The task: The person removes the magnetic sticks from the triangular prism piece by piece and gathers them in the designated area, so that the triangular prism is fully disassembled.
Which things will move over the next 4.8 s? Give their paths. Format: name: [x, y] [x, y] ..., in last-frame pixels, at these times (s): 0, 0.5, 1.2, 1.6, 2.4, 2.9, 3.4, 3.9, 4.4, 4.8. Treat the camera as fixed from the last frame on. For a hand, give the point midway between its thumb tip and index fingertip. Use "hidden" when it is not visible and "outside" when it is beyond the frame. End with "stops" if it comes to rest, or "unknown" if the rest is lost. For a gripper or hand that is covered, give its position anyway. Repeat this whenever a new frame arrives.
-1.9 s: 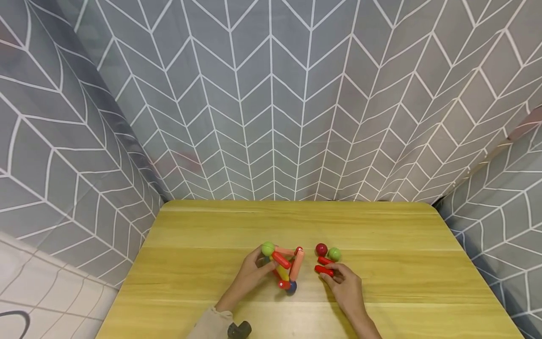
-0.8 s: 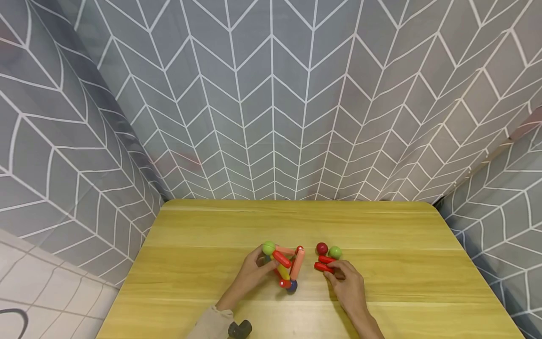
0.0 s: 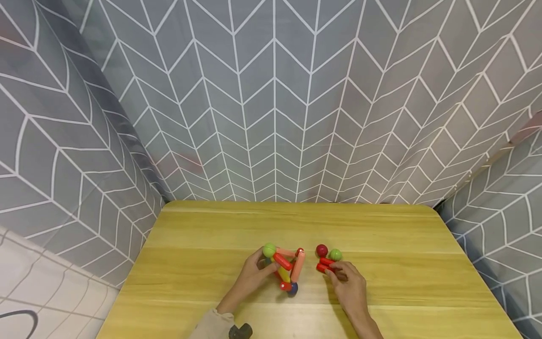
green magnetic ball: [269, 250] [268, 252] [270, 261] stops
red magnetic stick: [285, 286] [289, 285] [297, 287] hidden hidden hidden hidden hidden hidden hidden
left hand: [277, 258] [277, 260] [280, 265] [284, 267] [285, 265] [283, 265] stops
right hand: [325, 271] [319, 265] [296, 265] [286, 268] [280, 267] [277, 266] [275, 268] stops

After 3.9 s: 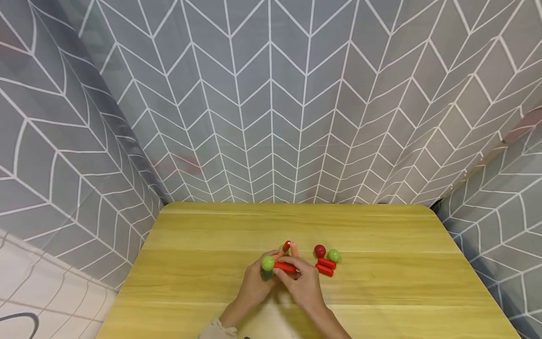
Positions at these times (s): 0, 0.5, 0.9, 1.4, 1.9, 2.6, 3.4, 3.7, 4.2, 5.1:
red magnetic stick: [285, 267] [284, 268] [284, 268] [285, 267] [285, 268] [285, 269] [297, 265] [305, 262] [316, 262] [320, 276]
right hand: [272, 268] [271, 268] [271, 268] [272, 268] [271, 267] [272, 267] [287, 262] [298, 259] [312, 262] [318, 277]

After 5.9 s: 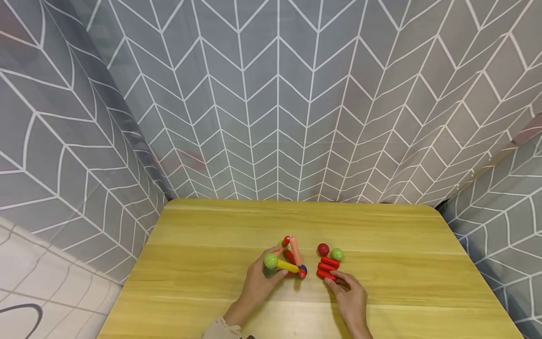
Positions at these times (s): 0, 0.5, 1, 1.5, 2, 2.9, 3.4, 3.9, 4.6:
right hand: [326, 277] [327, 278] [327, 278] [328, 276] [329, 276] [324, 270] [305, 269] [274, 272] [267, 270]

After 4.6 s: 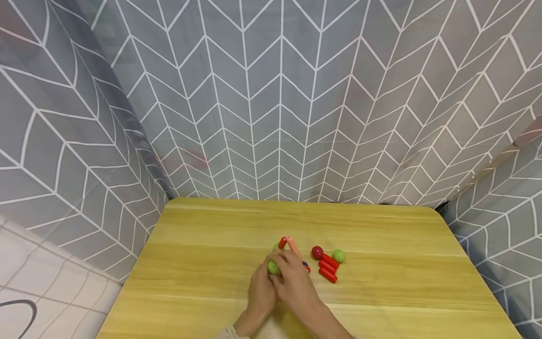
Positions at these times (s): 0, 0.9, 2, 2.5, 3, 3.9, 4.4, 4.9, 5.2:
green magnetic ball: [274, 267] [273, 266] [276, 257] [279, 257] [300, 252] [343, 240] [349, 242] stops
right hand: [268, 269] [269, 268] [271, 260] [271, 261] [293, 254] [339, 241] [347, 240] [343, 244] [343, 243]

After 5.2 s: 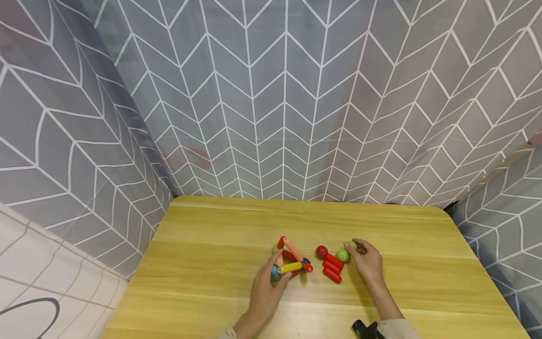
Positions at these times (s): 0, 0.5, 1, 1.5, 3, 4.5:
green magnetic ball: [351, 247] [348, 251] [329, 249] stops
right hand: [348, 243] [351, 242] [349, 241] [348, 240] [305, 266] [302, 276]

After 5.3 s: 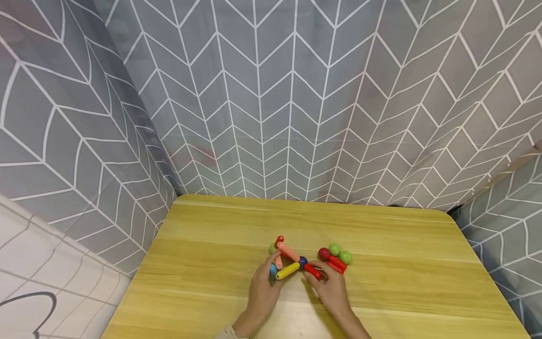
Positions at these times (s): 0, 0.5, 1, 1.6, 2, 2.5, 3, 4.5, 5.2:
red magnetic stick: [313, 271] [314, 270] [315, 270] [313, 272] [313, 275] [325, 277] [328, 280] stops
right hand: [304, 270] [304, 269] [305, 270] [304, 271] [307, 274] [320, 276] [326, 280] [331, 280] [323, 280]

